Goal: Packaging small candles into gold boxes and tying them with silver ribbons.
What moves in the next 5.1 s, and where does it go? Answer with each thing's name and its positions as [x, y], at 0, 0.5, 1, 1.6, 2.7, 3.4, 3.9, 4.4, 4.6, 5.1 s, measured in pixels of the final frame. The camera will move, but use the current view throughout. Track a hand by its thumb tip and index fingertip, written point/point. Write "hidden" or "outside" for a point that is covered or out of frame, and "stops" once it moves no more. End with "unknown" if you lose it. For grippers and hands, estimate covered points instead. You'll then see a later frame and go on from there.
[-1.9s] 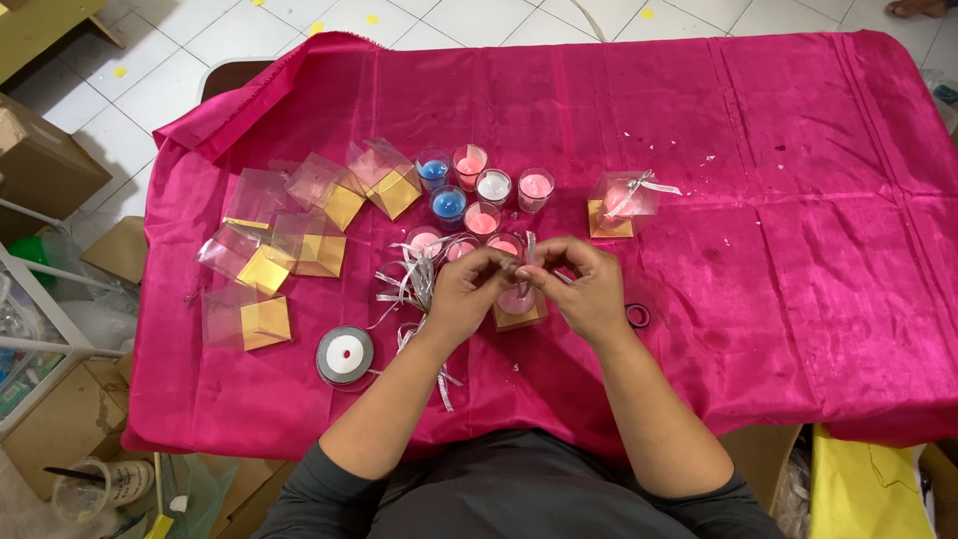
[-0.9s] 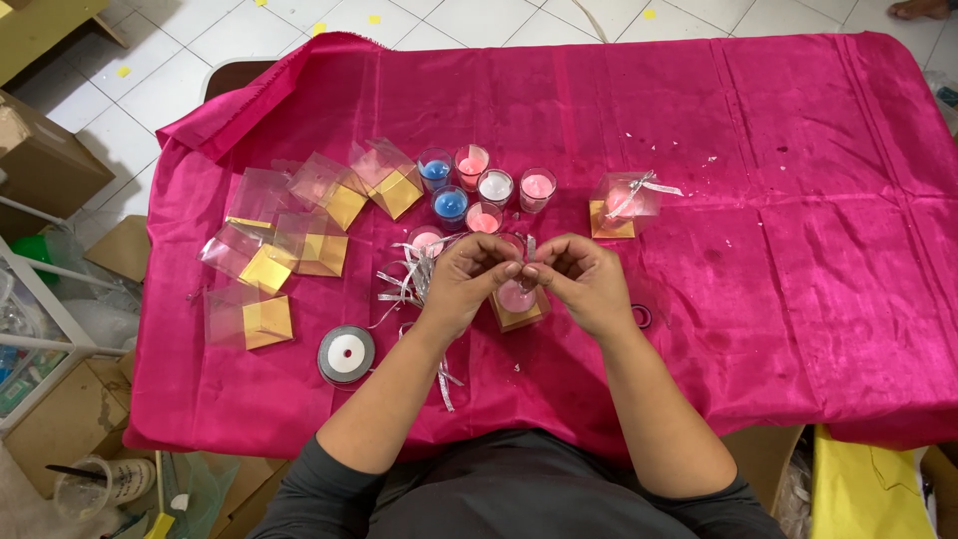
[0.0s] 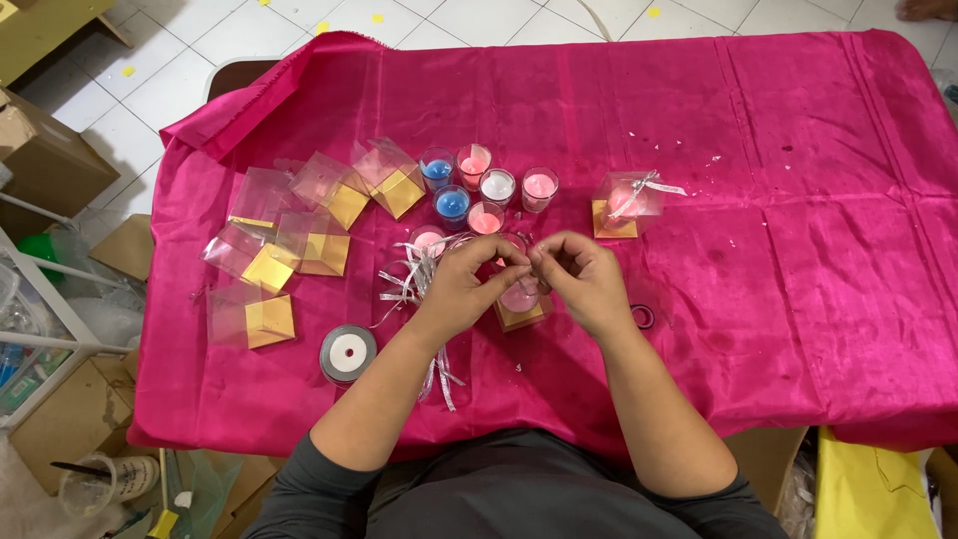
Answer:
left hand: [531, 273]/[529, 263] [530, 261]/[526, 254] [518, 247]/[519, 249] [504, 231]/[502, 231] [520, 292]/[519, 273] [517, 263]/[512, 263] [524, 266]/[520, 265] [529, 281]/[525, 273] stops
right hand: [531, 254]/[531, 258] [538, 271]/[547, 246] [522, 272]/[524, 260] [545, 297]/[543, 293] [523, 271]/[513, 266] [522, 286]/[522, 276] [528, 283]/[531, 269] [528, 249]/[536, 221] [548, 258]/[555, 220] [522, 285]/[529, 280]

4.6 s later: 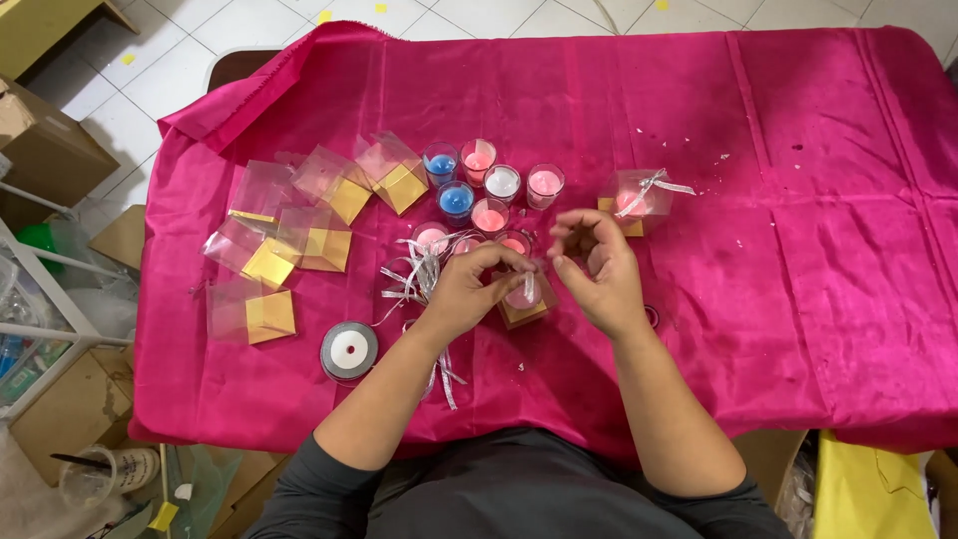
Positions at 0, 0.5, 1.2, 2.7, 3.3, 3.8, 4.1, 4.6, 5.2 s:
clear gift box with gold base and pink candle: [524, 296] [522, 297] [524, 296] [534, 291] [563, 298] [568, 302] [568, 304] [578, 305] [582, 304]
silver ribbon piece: [530, 277] [532, 278] [537, 272] [539, 265] [563, 270] [576, 280] [578, 287] [588, 290] [592, 290]
left hand: [532, 279]/[532, 271] [531, 277]/[531, 269] [533, 274]/[529, 265] [534, 250]/[533, 247] [555, 257]/[551, 257] [575, 257]/[571, 264] [572, 251]/[571, 258] [577, 251]/[577, 255] [582, 253]/[581, 258]
right hand: [554, 259]/[562, 220] [527, 285]/[534, 280] [534, 277]/[535, 273] [542, 272]/[546, 269] [565, 280]/[568, 277] [578, 296]/[581, 289] [581, 297]/[581, 293] [591, 302]/[594, 301] [594, 307]/[598, 305]

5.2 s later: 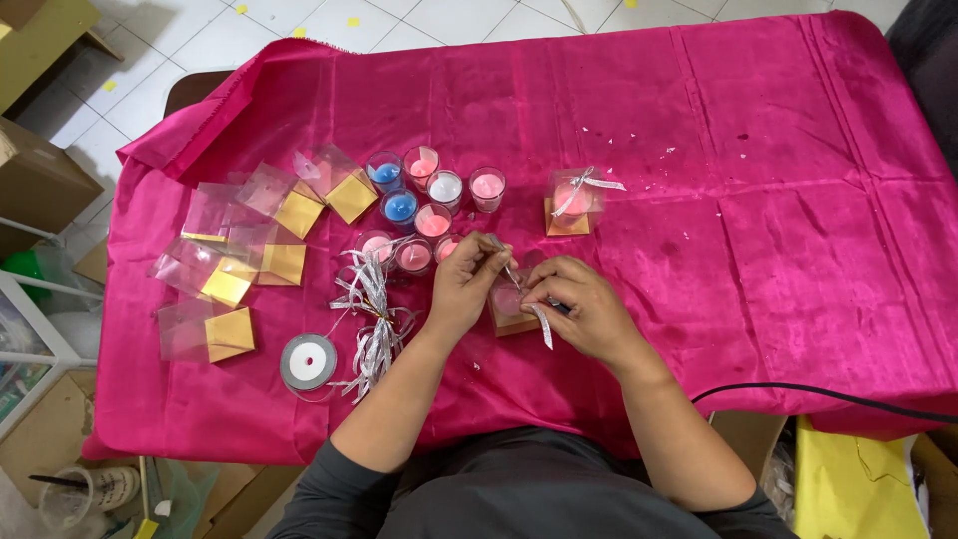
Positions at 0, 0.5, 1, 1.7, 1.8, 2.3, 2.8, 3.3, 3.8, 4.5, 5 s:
left hand: [509, 254]/[509, 258] [508, 299]/[518, 291] [519, 303]/[523, 283] [519, 286]/[513, 281] [524, 285]/[514, 280] [518, 288]/[516, 275] [515, 301]/[514, 295] [508, 296]/[508, 295] [512, 307]/[512, 303] [506, 307]/[504, 302] [513, 322]/[515, 312]

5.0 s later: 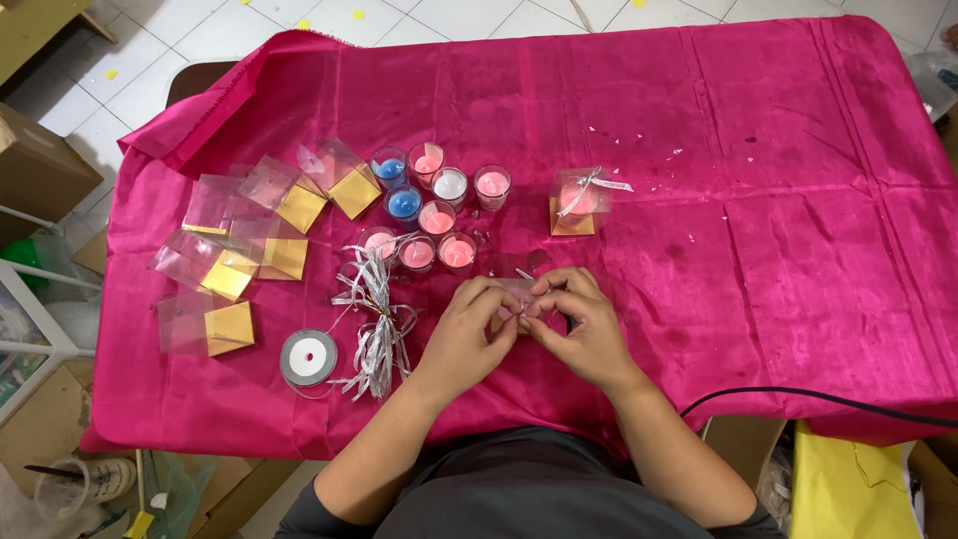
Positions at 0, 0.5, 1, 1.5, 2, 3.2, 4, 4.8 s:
left hand: [516, 322]/[518, 312] [522, 307]/[519, 308] [520, 293]/[516, 294] [518, 292]/[515, 293] [532, 301]/[522, 292] [525, 307]/[522, 295] [529, 306]/[527, 293] [528, 294]/[524, 288]
right hand: [523, 321]/[528, 314] [525, 304]/[532, 308] [520, 294]/[528, 296] [521, 296]/[524, 289] [522, 298]/[529, 291] [530, 292]/[539, 281] [537, 290]/[537, 293] [536, 297]/[532, 290]

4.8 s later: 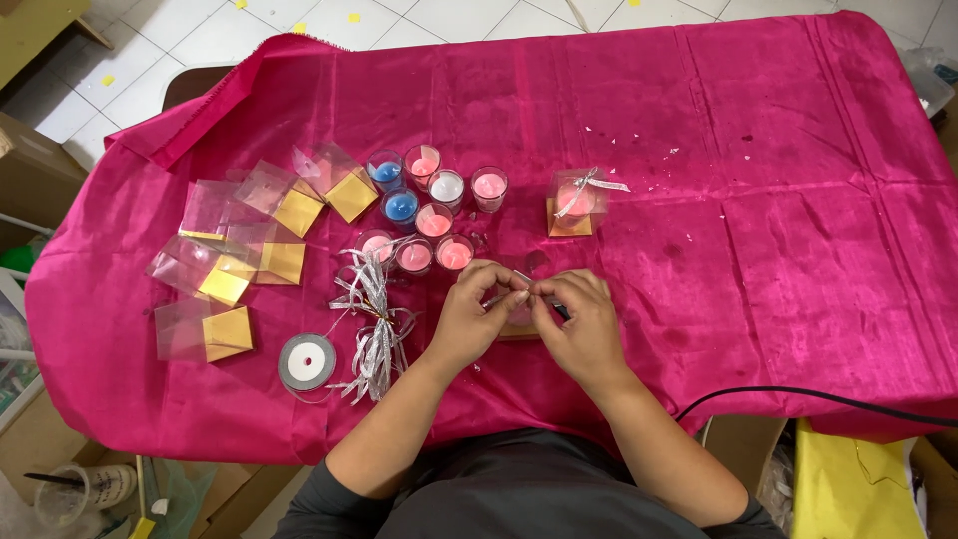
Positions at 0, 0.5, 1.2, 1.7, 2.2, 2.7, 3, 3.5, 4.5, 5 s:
silver ribbon piece: [531, 289] [532, 293] [528, 288] [525, 284] [526, 284] [527, 288] [526, 290] [526, 293] [525, 310] [521, 307]
left hand: [526, 295]/[522, 289] [527, 294]/[523, 288] [527, 291]/[527, 283] [524, 286]/[525, 282] [523, 289]/[524, 283] [523, 290]/[526, 284] [525, 289]/[527, 283] [521, 301]/[516, 287] [512, 318]/[512, 311] [501, 325]/[504, 314]
right hand: [535, 298]/[530, 291] [532, 310]/[532, 307] [529, 304]/[531, 298] [528, 292]/[530, 293] [533, 290]/[533, 290] [534, 294]/[533, 297] [532, 298]/[531, 294] [536, 299]/[532, 288] [526, 358]/[524, 304] [521, 318]/[535, 313]

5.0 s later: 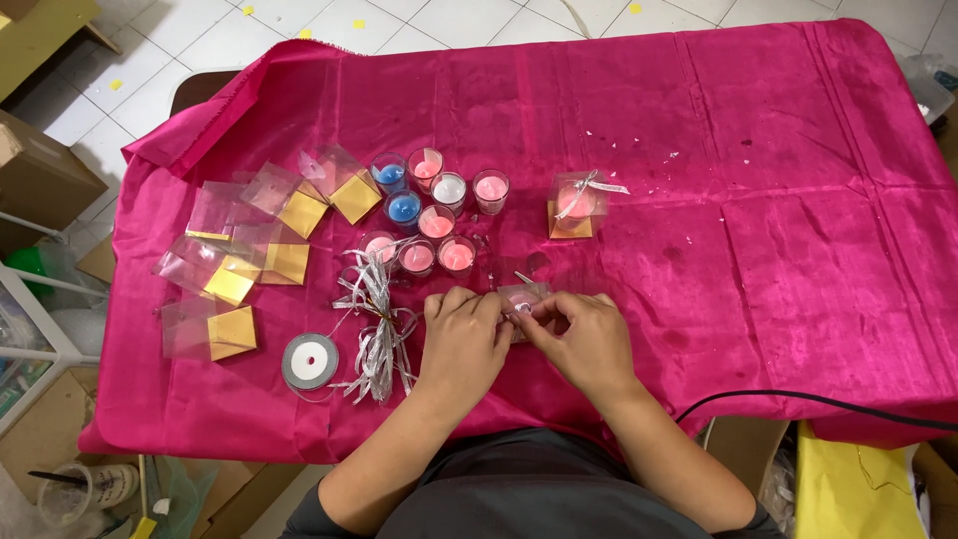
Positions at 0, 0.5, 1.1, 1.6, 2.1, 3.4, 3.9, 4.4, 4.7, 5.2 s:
clear gift box with gold base and pink candle: [522, 311] [524, 310] [524, 310] [522, 311] [521, 311] [524, 277] [522, 280] [527, 282] stops
silver ribbon piece: [521, 308] [519, 310] [520, 308] [522, 314] [522, 313] [524, 270] [524, 271] [531, 280] [531, 282] [525, 268]
left hand: [502, 326]/[504, 315] [509, 324]/[504, 315] [508, 324]/[501, 316] [504, 326]/[497, 326] [510, 329]/[505, 327] [511, 274]/[519, 266] [504, 277]/[510, 274] [520, 293]/[522, 286] [529, 280]/[524, 273] [525, 270]/[523, 266]
right hand: [522, 319]/[535, 314] [531, 323]/[536, 318] [529, 319]/[538, 318] [530, 327]/[535, 324] [535, 330]/[534, 319] [535, 274]/[536, 272] [541, 279]/[541, 277] [545, 298]/[545, 288] [533, 287]/[534, 283] [528, 273]/[531, 269]

